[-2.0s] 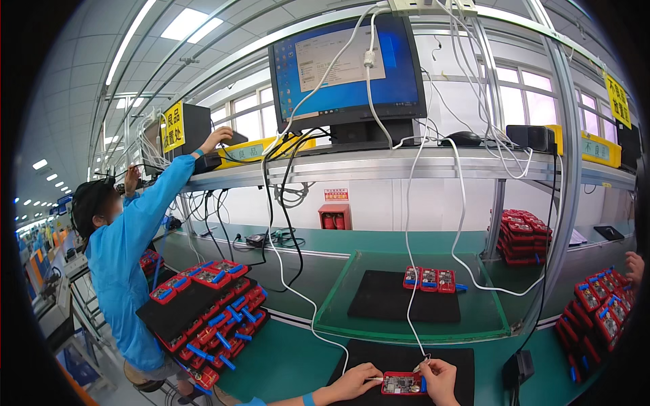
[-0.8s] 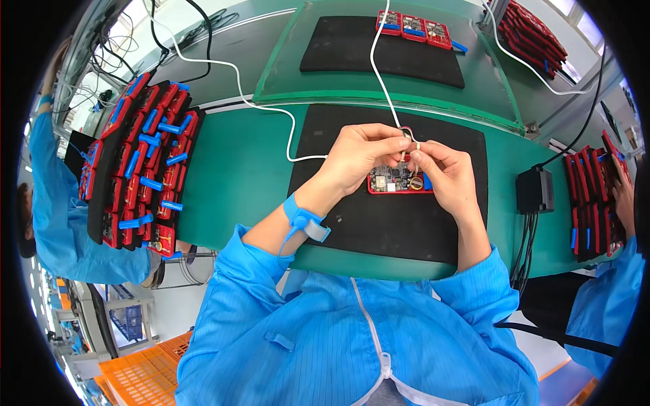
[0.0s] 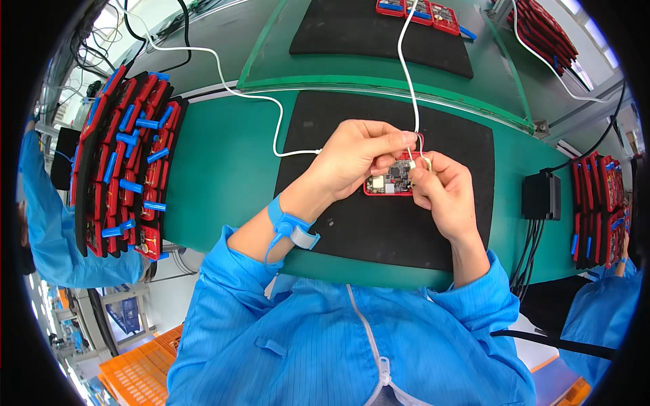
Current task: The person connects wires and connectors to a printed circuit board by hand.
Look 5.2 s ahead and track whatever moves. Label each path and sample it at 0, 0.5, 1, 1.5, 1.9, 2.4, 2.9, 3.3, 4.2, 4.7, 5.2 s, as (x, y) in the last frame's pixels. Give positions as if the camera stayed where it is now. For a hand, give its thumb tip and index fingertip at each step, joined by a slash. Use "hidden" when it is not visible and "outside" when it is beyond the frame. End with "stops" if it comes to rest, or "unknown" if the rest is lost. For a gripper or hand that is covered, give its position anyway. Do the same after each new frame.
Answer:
white cable with test probes: (417, 132) (421, 135) (428, 141) (431, 146) (430, 147) (438, 137) (439, 136) (436, 136) (402, 139) (414, 137) (407, 135)
left hand: (406, 134)/(408, 145) (411, 141)/(404, 152) (417, 146)/(410, 156) (420, 149)/(415, 158) (420, 152)/(413, 161) (427, 156)/(423, 154) (422, 167)/(414, 172) (421, 175)/(412, 173) (388, 164)/(385, 162) (398, 168)/(395, 164) (392, 162)/(392, 153)
right hand: (408, 168)/(405, 173) (410, 169)/(406, 169) (410, 169)/(407, 164) (410, 170)/(407, 164) (414, 167)/(410, 160) (432, 152)/(418, 152) (426, 152)/(415, 148) (427, 153)/(417, 149) (429, 152)/(427, 139) (419, 163)/(415, 153) (422, 159)/(419, 147)

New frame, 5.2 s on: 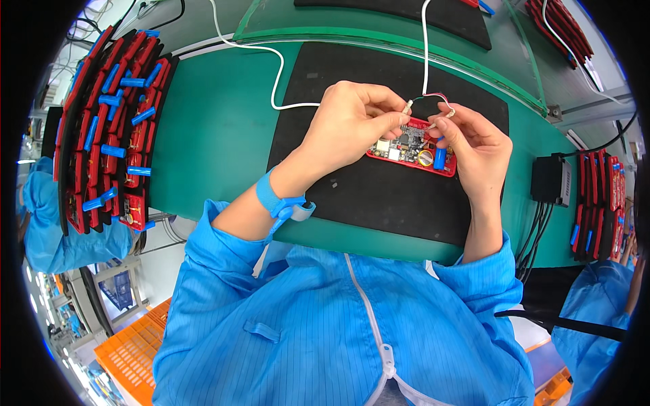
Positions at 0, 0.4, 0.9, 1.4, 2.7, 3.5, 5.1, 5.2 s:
white cable with test probes: (425, 94) (418, 99) (417, 99) (417, 99) (412, 100) (418, 104) stops
white USB cable: (316, 105) (316, 105) (316, 105) (316, 105) (316, 105) (316, 105) (359, 122) (358, 122)
left hand: (406, 120)/(406, 112) (406, 130)/(405, 123) (407, 131)/(406, 122) (405, 129)/(404, 121) (410, 131)/(405, 127) (408, 131)/(407, 127) (344, 122)/(343, 116) (345, 123)/(344, 117)
right hand: (439, 121)/(436, 108) (427, 127)/(427, 117) (421, 130)/(423, 121) stops

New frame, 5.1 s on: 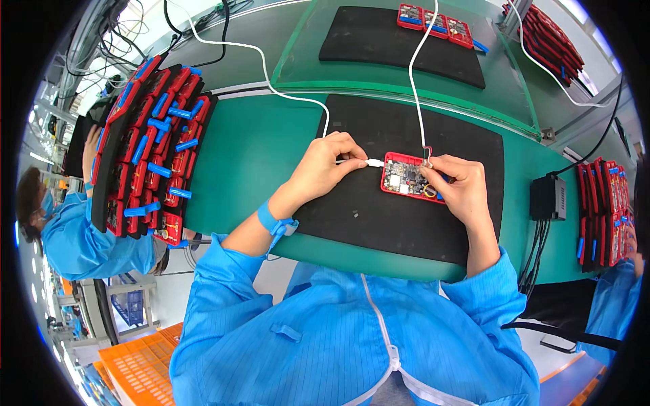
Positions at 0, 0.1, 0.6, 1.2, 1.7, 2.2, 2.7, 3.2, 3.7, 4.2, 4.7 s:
left hand: (362, 163)/(361, 159) (363, 164)/(362, 160) (366, 169)/(366, 161) (371, 170)/(369, 165) (372, 172)/(368, 167) (372, 162)/(370, 154) stops

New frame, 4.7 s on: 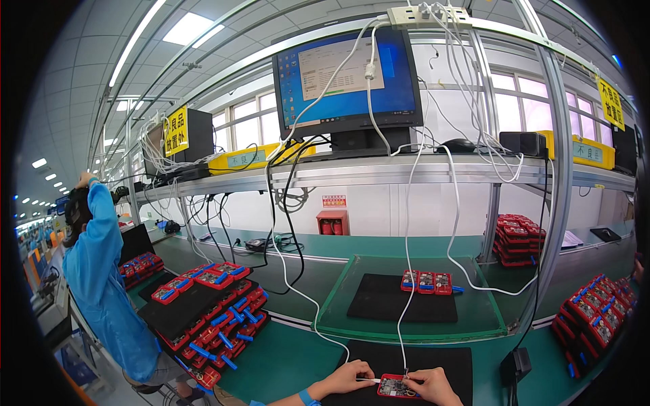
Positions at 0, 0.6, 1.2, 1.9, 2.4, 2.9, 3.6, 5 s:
circuit board in red case: (397, 386) (397, 386) (397, 386) (397, 386) (397, 386) (397, 386) (397, 386) (398, 316)
white cable with test probes: (405, 367) (405, 367) (405, 366) (406, 366) (406, 367) (406, 367) (405, 366) (445, 351)
white USB cable: (375, 381) (375, 380) (376, 379) (376, 380) (375, 380) (376, 380) (375, 379) (362, 370)
left hand: (374, 383)/(371, 379) (374, 383)/(371, 379) (374, 383)/(371, 379) (374, 383)/(371, 379) (373, 383)/(371, 379) (374, 383)/(371, 379) (377, 384)/(380, 377) (379, 323)/(391, 308)
right hand: (405, 381)/(406, 377) (405, 381)/(405, 377) (405, 381)/(405, 377) (405, 381)/(405, 377) (404, 381)/(405, 377) (405, 382)/(405, 377) (404, 380)/(405, 376) (438, 363)/(438, 357)

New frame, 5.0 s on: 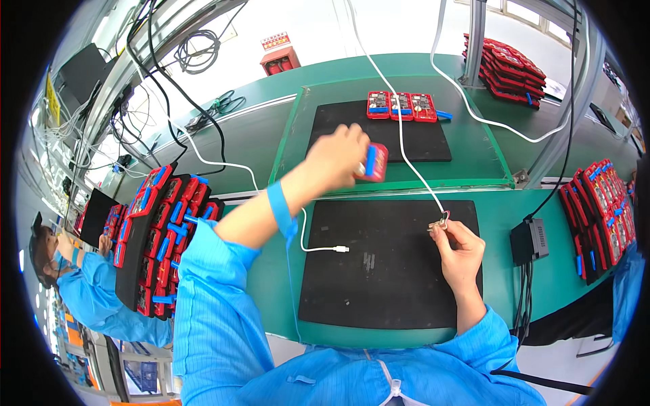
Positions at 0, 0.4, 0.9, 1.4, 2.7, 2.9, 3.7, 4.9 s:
circuit board in red case: (370, 162) (353, 126) (347, 106) (354, 110) (320, 130) (320, 130) (320, 130) hidden
circuit board in red case: (128, 216) (128, 216) (128, 216) (128, 216) (128, 216) (128, 216) (145, 196) (384, 261)
white cable with test probes: (444, 212) (440, 218) (438, 223) (439, 221) (424, 208) (428, 207) (425, 218) (434, 213)
left hand: (347, 172)/(357, 149) (349, 129)/(352, 114) (352, 121)/(358, 109) (354, 128)/(364, 118) (269, 197)/(253, 142) (220, 223)/(207, 205) (164, 205)/(150, 188) (392, 286)/(358, 238)
right hand: (437, 229)/(436, 221) (434, 235)/(433, 229) (432, 241)/(431, 234) (435, 238)/(432, 234) (422, 223)/(423, 226) (429, 224)/(426, 222) (424, 233)/(421, 231) (429, 232)/(430, 223)

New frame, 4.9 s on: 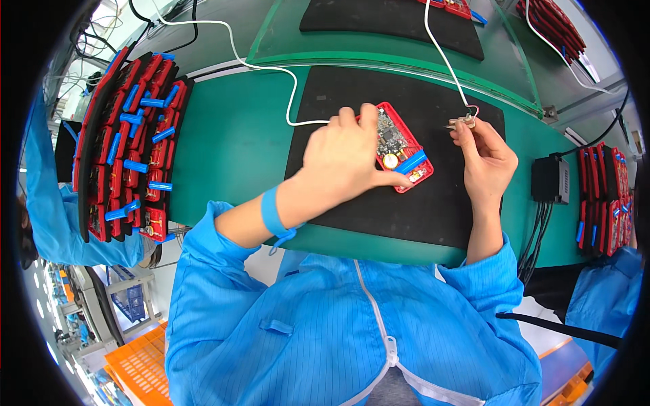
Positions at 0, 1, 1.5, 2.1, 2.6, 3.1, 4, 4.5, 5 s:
circuit board in red case: (398, 148) (411, 142) stops
white cable with test probes: (467, 106) (437, 112) (417, 100) (410, 104) stops
left hand: (401, 184)/(365, 115) (403, 151)/(410, 115) (400, 121)/(402, 112) (406, 134)/(404, 129) (405, 133)/(403, 128) unknown
right hand: (458, 126)/(459, 116) (432, 138)/(433, 127) (423, 132)/(424, 121) stops

